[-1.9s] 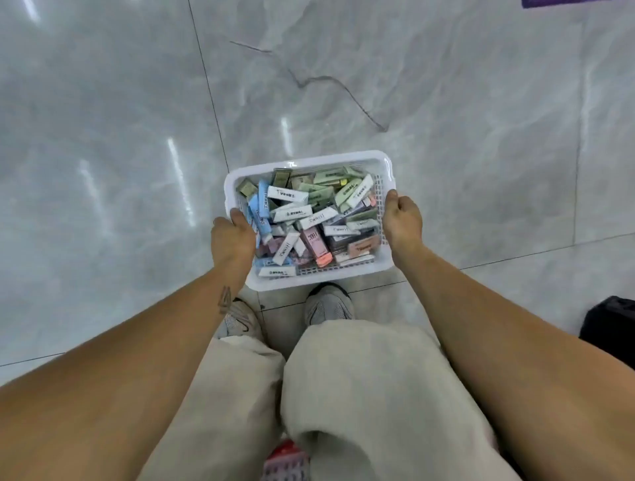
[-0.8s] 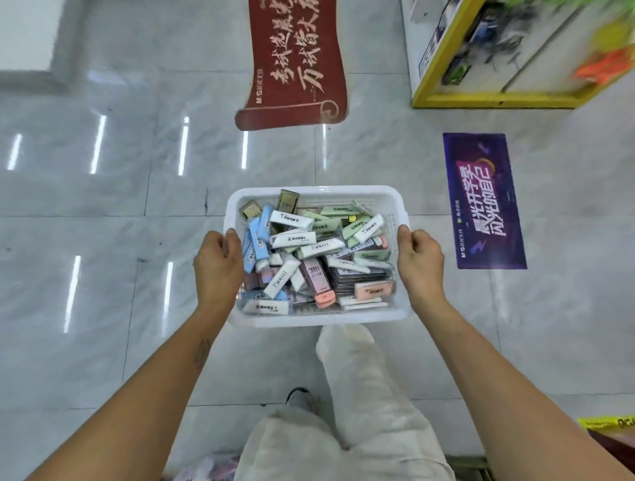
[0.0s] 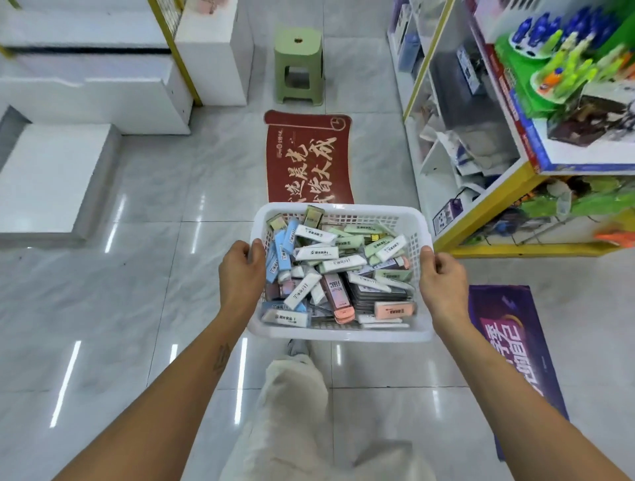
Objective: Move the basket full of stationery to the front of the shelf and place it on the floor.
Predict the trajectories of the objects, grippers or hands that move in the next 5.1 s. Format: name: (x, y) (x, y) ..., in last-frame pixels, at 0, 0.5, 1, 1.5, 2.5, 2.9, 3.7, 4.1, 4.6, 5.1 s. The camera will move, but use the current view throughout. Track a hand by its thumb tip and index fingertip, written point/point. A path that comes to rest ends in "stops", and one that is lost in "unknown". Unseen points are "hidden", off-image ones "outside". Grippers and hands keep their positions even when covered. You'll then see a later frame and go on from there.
white plastic basket of stationery: (340, 272) (344, 83) outside outside outside outside (371, 41) (370, 40) (374, 67) (379, 77)
left hand: (256, 229)/(254, 252) (284, 56)/(283, 73) outside outside outside outside (378, 18)/(374, 25) (377, 16)/(375, 23) (379, 49)/(375, 53) (376, 63)/(375, 63)
right hand: (425, 236)/(426, 266) (411, 71)/(408, 92) outside outside outside outside (380, 53)/(375, 61) (380, 49)/(377, 58) (384, 79)/(379, 84) (383, 91)/(381, 94)

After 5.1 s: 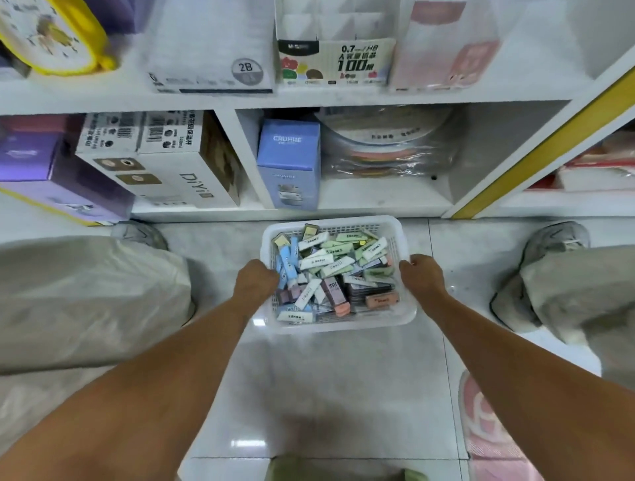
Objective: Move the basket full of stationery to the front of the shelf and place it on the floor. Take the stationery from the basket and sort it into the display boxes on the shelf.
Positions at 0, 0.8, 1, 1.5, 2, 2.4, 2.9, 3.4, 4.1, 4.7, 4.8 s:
bunch of pencil lead cases: hidden (377, 280) (377, 277) (360, 259) (340, 198) (349, 6) outside outside (210, 6) outside outside
left hand: (272, 277)/(266, 279) (363, 307)/(375, 259) (365, 305)/(369, 266) (358, 286)/(348, 258) (365, 257)/(354, 226) outside/(406, 9) outside outside outside/(234, 14) outside outside
right hand: (405, 266)/(400, 272) (419, 283)/(412, 259) (419, 283)/(411, 258) (404, 272)/(396, 250) (375, 182)/(373, 193) outside outside outside outside outside outside

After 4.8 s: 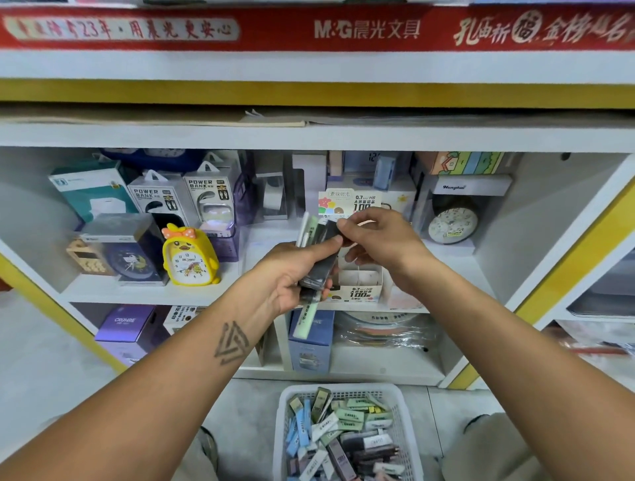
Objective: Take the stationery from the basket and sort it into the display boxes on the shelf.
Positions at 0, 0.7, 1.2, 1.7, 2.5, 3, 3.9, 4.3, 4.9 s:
bunch of pencil lead cases: (316, 258) (291, 237) (285, 233) (298, 233) (294, 232) (296, 234) (305, 249) stops
dark lead case with white cap: (325, 248) (335, 242) (338, 230) (327, 240) (327, 240) hidden hidden hidden hidden
dark lead case with white cap: hidden (294, 235) (287, 228) (303, 227) (338, 247) (334, 236) (330, 239) stops
dark lead case with pink cap: hidden hidden hidden hidden (300, 227) (303, 231) (335, 231) (356, 232) (348, 239)
left hand: (347, 241)/(336, 257) (310, 219)/(307, 236) (303, 214)/(300, 230) (323, 216)/(317, 231) (308, 219)/(308, 229) (310, 220)/(309, 232) (323, 220)/(327, 234) (315, 221)/(323, 235) (315, 220)/(326, 236)
right hand: (338, 223)/(346, 229) (350, 219)/(353, 214) (353, 220)/(352, 226) (342, 219)/(331, 222) (350, 222)/(353, 221) (345, 218)/(339, 212) (359, 214)/(363, 207) (369, 209)/(370, 208) (352, 221)/(352, 220)

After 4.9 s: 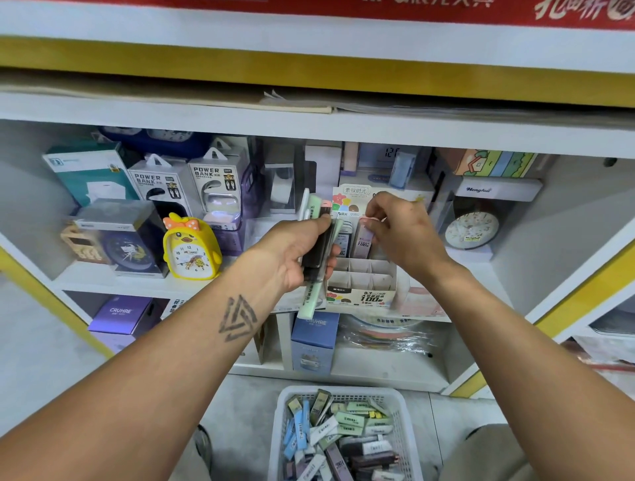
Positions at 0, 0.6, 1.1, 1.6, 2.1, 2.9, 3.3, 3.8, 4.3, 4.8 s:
bunch of pencil lead cases: (316, 246) (325, 252) (318, 251) (302, 239) (302, 234) (306, 238) (314, 238) (334, 242) (327, 244) (298, 236)
dark lead case with white cap: hidden (334, 252) (339, 245) (356, 243) (349, 234) (342, 245) hidden hidden hidden (342, 242)
dark lead case with pink cap: hidden hidden hidden (303, 236) (303, 231) (307, 232) (316, 233) (338, 242) (352, 233) (369, 228)
pale green lead case: hidden hidden hidden (320, 229) (320, 224) (325, 227) (336, 230) (357, 234) (370, 236) (322, 229)
pale green lead case: hidden hidden hidden (297, 206) (297, 201) (303, 203) (312, 204) (339, 210) (337, 212) (300, 207)
pale green lead case: hidden hidden hidden (300, 289) (300, 287) (304, 290) (311, 292) (325, 298) (326, 292) (295, 283)
left hand: (330, 218)/(341, 236) (347, 221)/(356, 245) (343, 226)/(346, 237) (315, 217)/(318, 229) (315, 215)/(318, 228) (321, 216)/(325, 228) (330, 218)/(336, 228) (356, 226)/(356, 240) (353, 229)/(353, 238) (308, 230)/(314, 234)
right hand: (369, 220)/(369, 219) (345, 221)/(349, 226) (368, 216)/(370, 219) (378, 209)/(375, 213) (362, 212)/(364, 219) (357, 234)/(354, 239) (355, 229)/(339, 207) (367, 225)/(363, 215) (376, 211)/(373, 200) (392, 202)/(386, 198)

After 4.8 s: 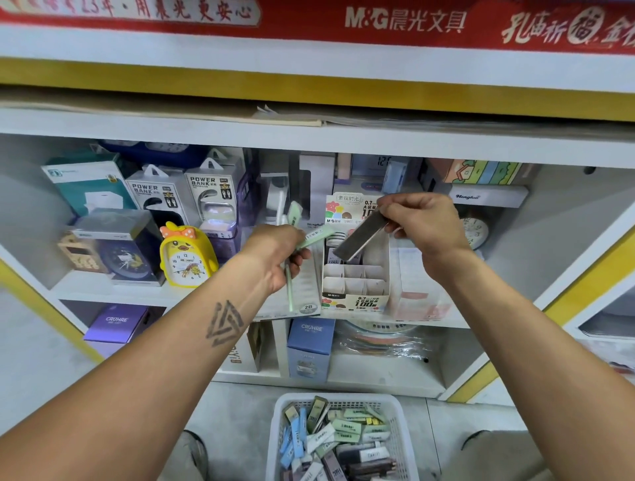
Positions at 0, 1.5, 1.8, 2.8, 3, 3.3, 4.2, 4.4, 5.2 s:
bunch of pencil lead cases: (292, 243) (283, 239) (258, 239) (198, 240) (195, 241) (197, 242) (215, 245) (231, 257) (199, 250)
dark lead case with pink cap: (361, 235) hidden hidden (347, 246) stops
pale green lead case: (316, 236) (308, 240) (287, 255) (247, 292) (245, 296) (238, 302) (233, 290) stops
pale green lead case: (294, 215) (296, 212) (273, 212) (211, 208) (209, 208) (209, 205) (227, 213) (256, 235) (257, 276)
pale green lead case: (290, 290) (277, 288) (241, 292) (183, 294) (180, 296) (181, 297) (204, 296) (216, 309) (186, 298)
left hand: (302, 237)/(307, 241) (299, 236)/(306, 237) (277, 243)/(280, 249) (222, 240)/(227, 245) (220, 240)/(225, 244) (220, 238)/(226, 242) (243, 243)/(256, 248) (265, 258)/(277, 266) (227, 245)/(233, 252)
right hand: (383, 209)/(377, 205) (320, 231)/(319, 229) (284, 263)/(286, 250) (254, 281)/(248, 274) (250, 285)/(246, 279) (245, 298)/(241, 294) (259, 259)/(255, 256) (263, 226)/(261, 217) (270, 262)/(262, 256)

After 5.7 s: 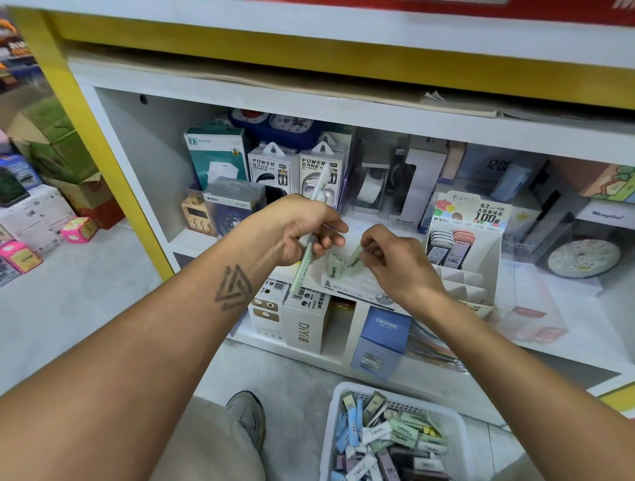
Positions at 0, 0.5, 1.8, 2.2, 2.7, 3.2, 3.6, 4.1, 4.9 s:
bunch of pencil lead cases: (312, 226) (312, 225) (318, 205) (322, 201) (351, 214) (346, 238) (323, 238) (315, 238) (340, 236)
pale green lead case: (302, 271) (302, 270) (366, 239) (350, 253) (349, 254) (348, 255) (348, 255) (348, 255) hidden
white lead case: hidden (321, 186) (321, 181) (330, 184) (362, 201) (397, 231) (381, 269) (368, 272) (364, 277)
left hand: (338, 228)/(342, 235) (336, 225)/(342, 231) (346, 192)/(342, 214) (340, 189)/(333, 213) (377, 212)/(369, 239) (354, 242)/(356, 245) (339, 226)/(344, 229) (331, 228)/(333, 231) (340, 238)/(351, 235)
right hand: (364, 253)/(363, 247) (357, 254)/(348, 250) (376, 233)/(375, 229) (362, 251)/(362, 245) (380, 207)/(367, 210) (413, 230)/(404, 222) (386, 269)/(385, 261) (371, 258)/(376, 268) (376, 244)/(369, 233)

